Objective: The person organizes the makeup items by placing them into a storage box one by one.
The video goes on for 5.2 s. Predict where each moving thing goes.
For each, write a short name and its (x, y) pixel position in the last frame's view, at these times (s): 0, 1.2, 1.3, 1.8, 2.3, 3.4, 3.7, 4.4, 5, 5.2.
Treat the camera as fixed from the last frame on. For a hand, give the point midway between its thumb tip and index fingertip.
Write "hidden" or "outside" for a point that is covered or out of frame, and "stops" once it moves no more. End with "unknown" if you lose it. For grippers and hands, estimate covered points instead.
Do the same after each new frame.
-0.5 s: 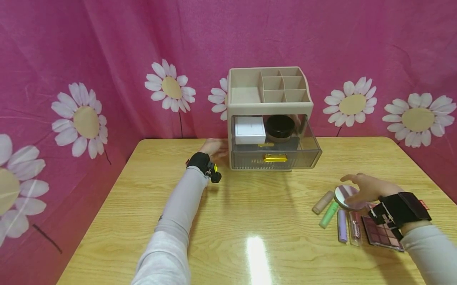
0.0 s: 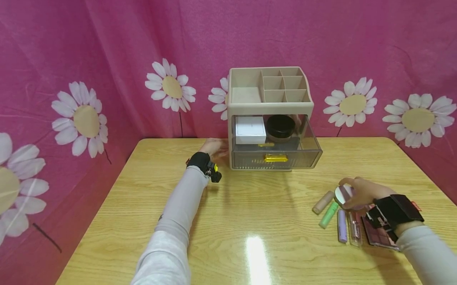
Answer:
round mirrored compact: (347, 196) (347, 194) (351, 186) (356, 145) (327, 124) (286, 140) (286, 141) (282, 143) stops
right hand: (340, 195) (341, 190) (342, 184) (346, 144) (320, 127) (280, 141) stops

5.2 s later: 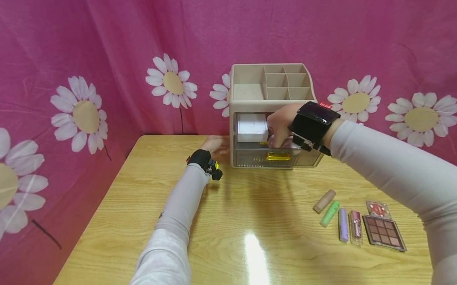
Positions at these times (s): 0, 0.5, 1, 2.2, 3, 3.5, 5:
translucent drawer with gold handle: (278, 154) (278, 154) (278, 154) (278, 154) (278, 155) (278, 155) (273, 129)
right hand: (280, 141) (278, 140) (278, 141) (270, 133) (274, 161) (276, 158) (273, 130)

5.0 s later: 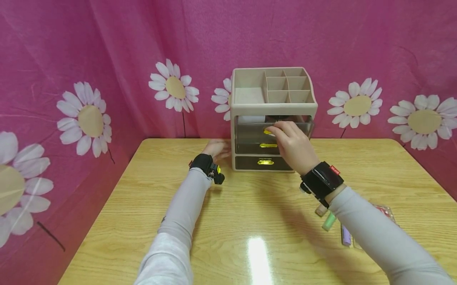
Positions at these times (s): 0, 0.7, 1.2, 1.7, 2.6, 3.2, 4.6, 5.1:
translucent drawer with gold handle: (268, 146) (268, 146) (268, 146) (268, 146) (268, 146) (270, 152) (271, 172) (271, 173)
right hand: (273, 133) (272, 125) (271, 125) (268, 140) (270, 146) (270, 152) (270, 179) (271, 178)

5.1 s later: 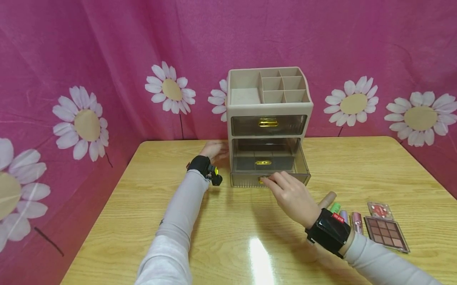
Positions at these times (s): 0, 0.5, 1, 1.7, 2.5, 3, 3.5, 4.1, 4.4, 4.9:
small clear case of red blush: (380, 211) (380, 211) (380, 211) (380, 211) (374, 206) (373, 205) (364, 186) (340, 156) (315, 146) (276, 147)
right hand: (268, 178) (268, 191) (318, 165) (365, 188) (368, 203) (367, 203) (355, 183) (331, 157) (309, 150) (272, 152)

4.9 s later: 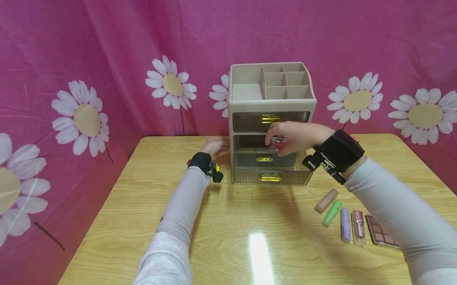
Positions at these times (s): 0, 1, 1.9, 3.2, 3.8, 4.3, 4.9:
small clear case of red blush: (278, 144) (246, 151) (245, 157) stops
right hand: (275, 150) (247, 157) (244, 161) (266, 150) (328, 158) (356, 186) (367, 214)

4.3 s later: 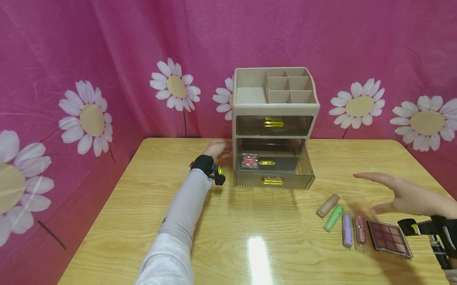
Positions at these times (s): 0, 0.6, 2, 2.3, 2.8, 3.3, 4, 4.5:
nine-color eyeshadow palette: (389, 238) (389, 238) (388, 236) (387, 226) (362, 186) (328, 155) (289, 153) (281, 158)
right hand: (358, 190) (369, 219) (373, 230) (370, 220) (350, 182) (317, 155) (281, 153) (278, 162)

